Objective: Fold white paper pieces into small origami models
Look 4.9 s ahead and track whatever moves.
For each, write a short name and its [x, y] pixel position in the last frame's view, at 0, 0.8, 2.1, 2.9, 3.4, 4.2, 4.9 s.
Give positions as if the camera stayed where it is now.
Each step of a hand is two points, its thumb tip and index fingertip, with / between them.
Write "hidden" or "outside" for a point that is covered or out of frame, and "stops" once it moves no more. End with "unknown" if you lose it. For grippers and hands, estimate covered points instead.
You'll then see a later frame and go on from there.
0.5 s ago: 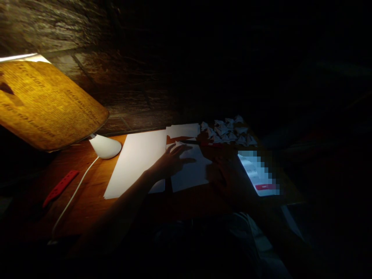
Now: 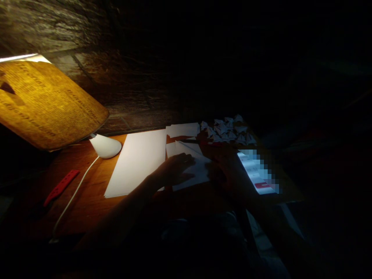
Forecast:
left hand: [193, 175]/[196, 164] [195, 173]/[195, 166] [191, 164]/[194, 161] [191, 164]/[196, 162] [192, 165]/[197, 162] [192, 167]/[198, 168] [191, 169]/[200, 167]
right hand: [212, 175]/[212, 163] [210, 175]/[211, 162] [207, 160]/[204, 160] [205, 159]/[204, 147] [204, 157]/[206, 148] [204, 183]/[203, 168] [212, 174]/[213, 163]

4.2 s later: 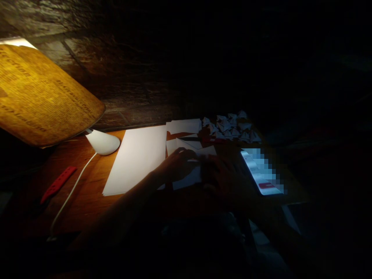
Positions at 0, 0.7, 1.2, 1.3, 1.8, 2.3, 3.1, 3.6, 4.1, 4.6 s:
creased white paper sheet: [191, 157] [192, 157] [191, 157] [191, 157] [191, 159] [191, 157] [191, 157] [186, 154] [188, 147] [189, 150]
left hand: [193, 166]/[200, 166] [192, 167]/[201, 166] [193, 169]/[200, 167] [191, 170]/[198, 168] [182, 168]/[186, 171] [179, 168]/[182, 171] [176, 168]/[175, 172] [177, 156]/[183, 147] [177, 156]/[180, 132] [186, 158]/[180, 144]
right hand: [205, 182]/[204, 167] [214, 173]/[215, 161] [204, 180]/[204, 166] [204, 179]/[204, 166] [207, 177]/[204, 167] [212, 171]/[208, 165] [215, 167]/[213, 164] [211, 157]/[207, 151] unknown

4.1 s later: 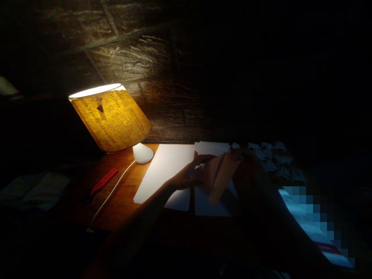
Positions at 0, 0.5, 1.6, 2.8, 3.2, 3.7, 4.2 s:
creased white paper sheet: [218, 174] [218, 176] [214, 167] [217, 170] [218, 168] [224, 159] [219, 149]
left hand: [206, 180]/[210, 156] [215, 184]/[208, 167] [199, 161]/[195, 164] [209, 175]/[208, 170] [209, 179]/[208, 171] [200, 171]/[207, 168] [208, 167]/[209, 168]

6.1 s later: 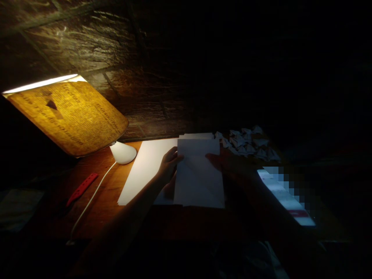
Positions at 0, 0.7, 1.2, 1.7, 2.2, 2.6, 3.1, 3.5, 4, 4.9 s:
creased white paper sheet: [199, 170] [200, 176] [200, 177] [198, 177] [198, 177] [197, 176] [196, 177] [196, 176] [197, 177] [199, 184]
left hand: [185, 156]/[184, 151] [187, 157]/[186, 159] [201, 180]/[204, 166] [194, 182]/[203, 165] [195, 177]/[200, 165] [193, 174]/[196, 162] [190, 172]/[185, 163] [190, 172]/[183, 164] [192, 173]/[189, 159] [184, 163]/[194, 158]
right hand: [208, 155]/[206, 150] [206, 159]/[208, 157] [206, 163]/[205, 162] [205, 171]/[200, 167] [205, 169]/[201, 166] [203, 169]/[203, 164] [211, 173]/[214, 164] [212, 173]/[215, 162] [210, 170]/[214, 163] [219, 154]/[219, 154]

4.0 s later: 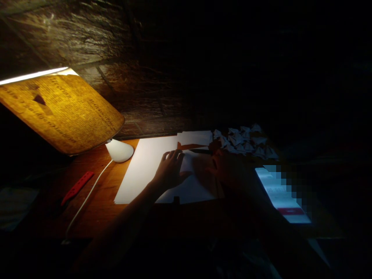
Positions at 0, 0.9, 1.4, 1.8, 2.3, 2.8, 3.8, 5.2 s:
creased white paper sheet: [195, 175] [196, 182] [187, 178] [188, 181] [187, 183] [185, 182] [191, 181] [191, 181]
red-handled scissors: [210, 151] [211, 149] [212, 149] [214, 143] [212, 145] [219, 182] [222, 177] [220, 170]
left hand: [190, 172]/[186, 157] [181, 161]/[192, 157] [176, 152]/[183, 151] [183, 164]/[190, 161] [183, 168]/[193, 167] [184, 166]/[193, 166] [198, 196]/[205, 171] [197, 194]/[200, 168]
right hand: [208, 169]/[212, 162] [217, 152]/[217, 153] [218, 152]/[218, 152] [218, 148]/[217, 146] [216, 150]/[216, 148] [238, 189]/[232, 187] [225, 179]/[222, 180] [227, 173]/[225, 173]

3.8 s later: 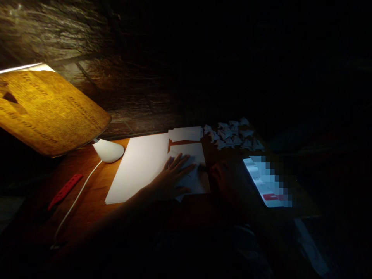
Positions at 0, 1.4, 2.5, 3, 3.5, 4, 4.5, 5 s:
red-handled scissors: [212, 170] [210, 163] [205, 157] [207, 155] [203, 159] [200, 163] [192, 160] [191, 160]
left hand: [190, 190]/[195, 165] [189, 188]/[191, 163] [189, 186]/[191, 164] [189, 174]/[183, 159] [180, 158]/[179, 159] [179, 181]/[182, 163] stops
right hand: [215, 171]/[212, 173] [217, 166]/[215, 166] [210, 159]/[208, 159] [214, 158]/[212, 158] unknown

